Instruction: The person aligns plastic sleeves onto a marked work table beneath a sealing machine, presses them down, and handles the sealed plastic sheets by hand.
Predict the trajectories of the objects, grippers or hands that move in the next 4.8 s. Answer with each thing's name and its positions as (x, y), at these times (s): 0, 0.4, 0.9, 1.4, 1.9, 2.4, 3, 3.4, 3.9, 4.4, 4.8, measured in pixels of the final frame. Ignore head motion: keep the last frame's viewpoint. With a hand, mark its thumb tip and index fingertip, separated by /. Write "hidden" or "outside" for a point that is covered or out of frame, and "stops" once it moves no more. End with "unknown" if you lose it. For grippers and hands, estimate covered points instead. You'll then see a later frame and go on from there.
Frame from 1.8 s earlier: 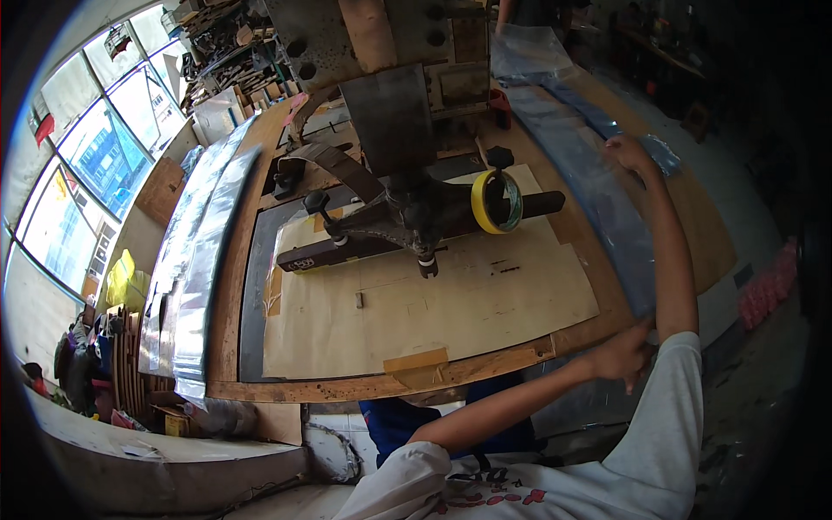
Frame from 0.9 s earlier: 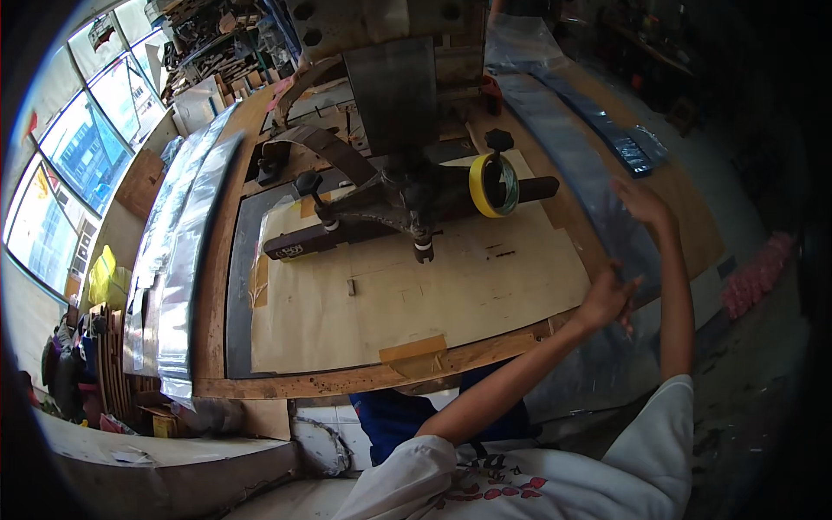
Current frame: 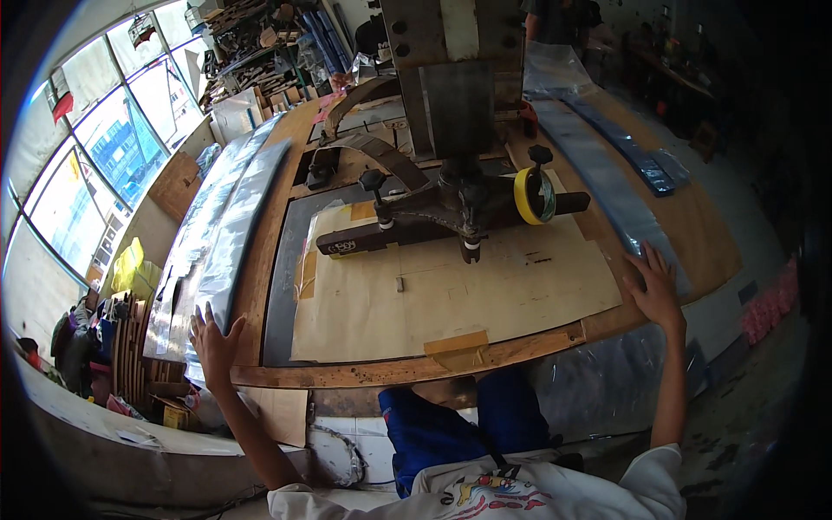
clear plastic sleeve: (238, 227) (241, 224) (241, 231) (325, 325) (353, 349) (436, 356) (468, 359) (467, 326) (481, 324) (487, 321) (475, 309)
left hand: (236, 314)/(205, 298) (219, 313)/(217, 310) (205, 286)/(206, 287) (442, 478)/(443, 467) (337, 445)/(359, 399) (419, 400)/(400, 359) (481, 428)/(482, 406) (473, 383)/(469, 369) (458, 381)/(459, 371) (451, 367)/(442, 357) (471, 356)/(464, 342)
right hand: (626, 277)/(631, 254) (637, 272)/(635, 255) (605, 306)/(597, 303) (406, 424)/(387, 395) (465, 427)/(440, 442) (493, 446)/(461, 409) (511, 354)/(511, 335) (498, 347)/(491, 332) (471, 344)/(466, 305) (479, 355)/(476, 328) (466, 344)/(479, 293)

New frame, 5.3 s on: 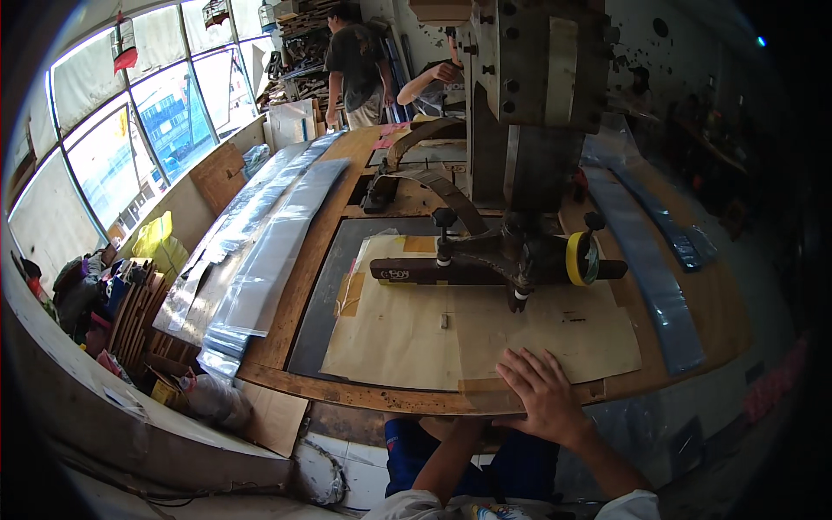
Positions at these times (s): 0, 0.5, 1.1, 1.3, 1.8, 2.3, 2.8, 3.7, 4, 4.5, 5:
left hand: (516, 384)/(513, 367) (523, 379)/(519, 362) (529, 379)/(525, 361) (532, 378)/(527, 359) (544, 417)/(544, 393) (469, 455)/(487, 405) (491, 411)/(490, 364) (486, 354)/(470, 310) (486, 355)/(474, 314) (488, 350)/(475, 307) (480, 342)/(474, 301)
right hand: (493, 423)/(502, 362) (492, 420)/(497, 366) (491, 420)/(494, 366) (492, 421)/(499, 364) (491, 430)/(498, 369) (487, 415)/(501, 345) (498, 401)/(511, 355) (501, 361)/(493, 327) (501, 348)/(495, 311) (492, 378)/(490, 331) (484, 364)/(487, 314)

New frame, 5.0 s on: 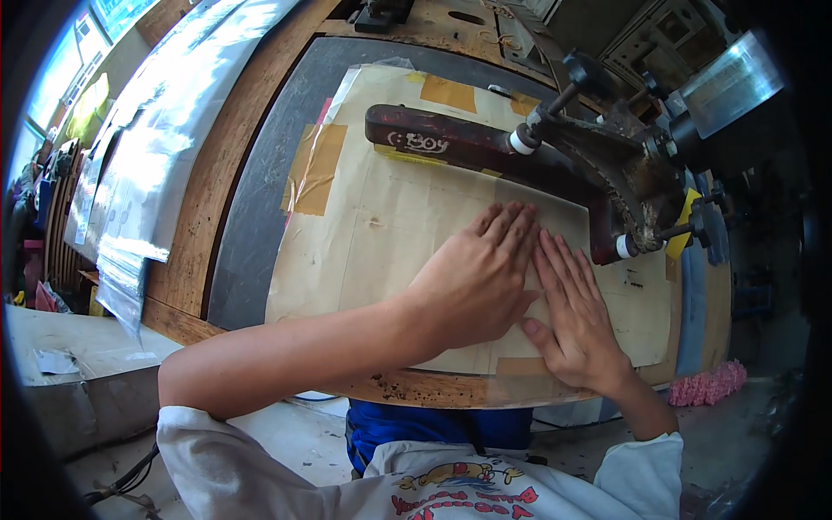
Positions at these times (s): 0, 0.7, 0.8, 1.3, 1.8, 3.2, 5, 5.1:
left hand: (525, 287)/(530, 218) (532, 297)/(521, 222) (528, 299)/(519, 231) (527, 324)/(520, 233) (525, 315)/(521, 229) (516, 296)/(510, 232) (529, 267)/(521, 204) (528, 269)/(521, 205)
right hand: (522, 319)/(540, 242) (507, 356)/(521, 279) (518, 346)/(525, 280) (521, 371)/(526, 290) (510, 356)/(521, 280) (510, 339)/(521, 266) (519, 346)/(548, 250) (520, 347)/(547, 251)

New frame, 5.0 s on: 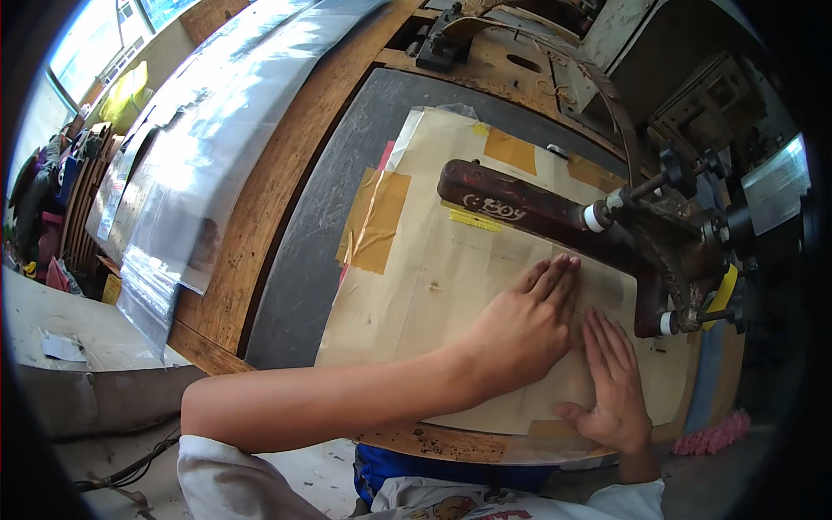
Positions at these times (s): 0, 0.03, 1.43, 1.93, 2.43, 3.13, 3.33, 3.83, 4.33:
clear plastic sleeve: (566, 364) (567, 365) (568, 369) (567, 375) (572, 366) (568, 370) (563, 374) (564, 376) (565, 389)
left hand: (569, 334)/(569, 271) (568, 335)/(570, 272) (531, 327)/(535, 285) (544, 369)/(541, 285) (543, 366)/(543, 284) (526, 366)/(541, 278) (519, 367)/(541, 282) (522, 381)/(538, 275) (503, 488)/(530, 419)
right hand: (549, 406)/(587, 317) (550, 407)/(587, 318) (544, 394)/(572, 323) (543, 404)/(566, 335) (549, 397)/(569, 330) (547, 397)/(564, 336) (542, 408)/(549, 358) (542, 404)/(548, 372) (536, 472)/(552, 468)

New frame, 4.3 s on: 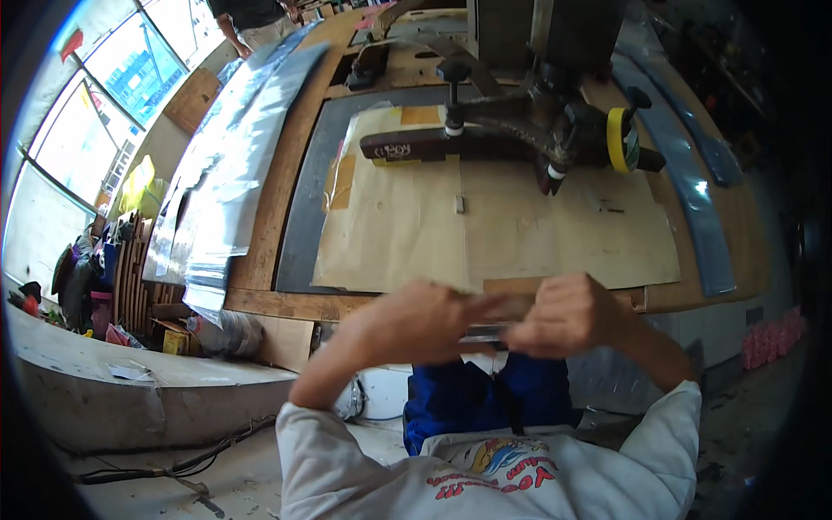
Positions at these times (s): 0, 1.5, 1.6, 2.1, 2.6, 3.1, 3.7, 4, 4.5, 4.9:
clear plastic sleeve: (510, 253) (510, 247) (511, 246) (508, 247) (505, 243) (507, 242) (510, 236) (516, 233) (517, 254) (525, 258)
left hand: (491, 365)/(499, 296) (516, 366)/(505, 374) (516, 364)/(507, 373) (516, 365)/(504, 375) (515, 366)/(506, 374) (516, 366)/(507, 374) (516, 362)/(506, 367) (516, 356)/(508, 360) (483, 348)/(473, 319) (512, 336)/(513, 325)
right hand: (520, 343)/(532, 336) (484, 336)/(485, 326) (484, 337)/(485, 330) (482, 340)/(485, 333) (482, 339)/(484, 328) (483, 340)/(485, 330) (482, 337)/(485, 333) (481, 335)/(483, 331) (514, 367)/(498, 356) (525, 269)/(516, 230)

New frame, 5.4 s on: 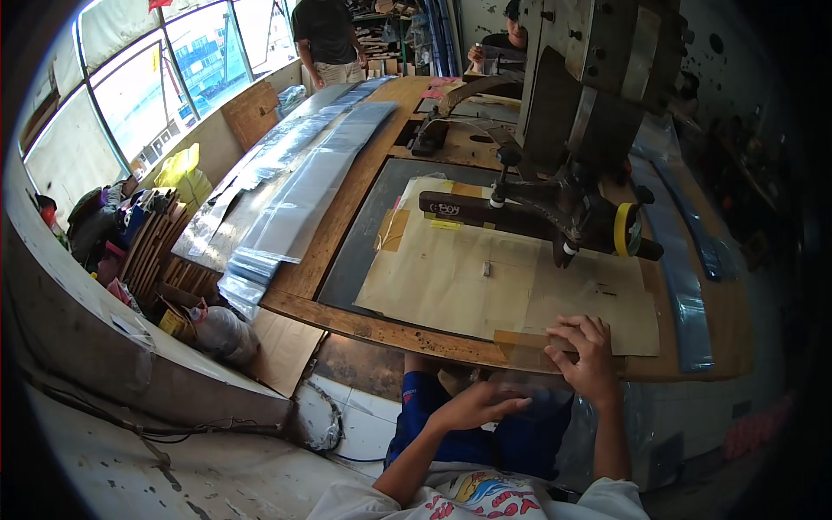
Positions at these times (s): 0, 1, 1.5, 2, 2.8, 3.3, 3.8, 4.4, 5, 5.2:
clear plastic sleeve: (546, 331) (524, 362) (496, 350) (549, 364) (627, 363) (681, 369) (738, 308) (682, 279) stops
left hand: (521, 402)/(521, 398) (500, 337)/(504, 342) (410, 289)/(423, 296) (426, 321)/(442, 328) (595, 340)/(613, 334) unknown
right hand: (555, 341)/(561, 332) (553, 300)/(564, 308) (608, 255)/(626, 274) (688, 315)/(689, 320) (717, 362)/(706, 323) (573, 412)/(575, 402) (738, 348)/(732, 354) (719, 332)/(713, 342) (719, 326)/(713, 334) (721, 326)/(716, 334)

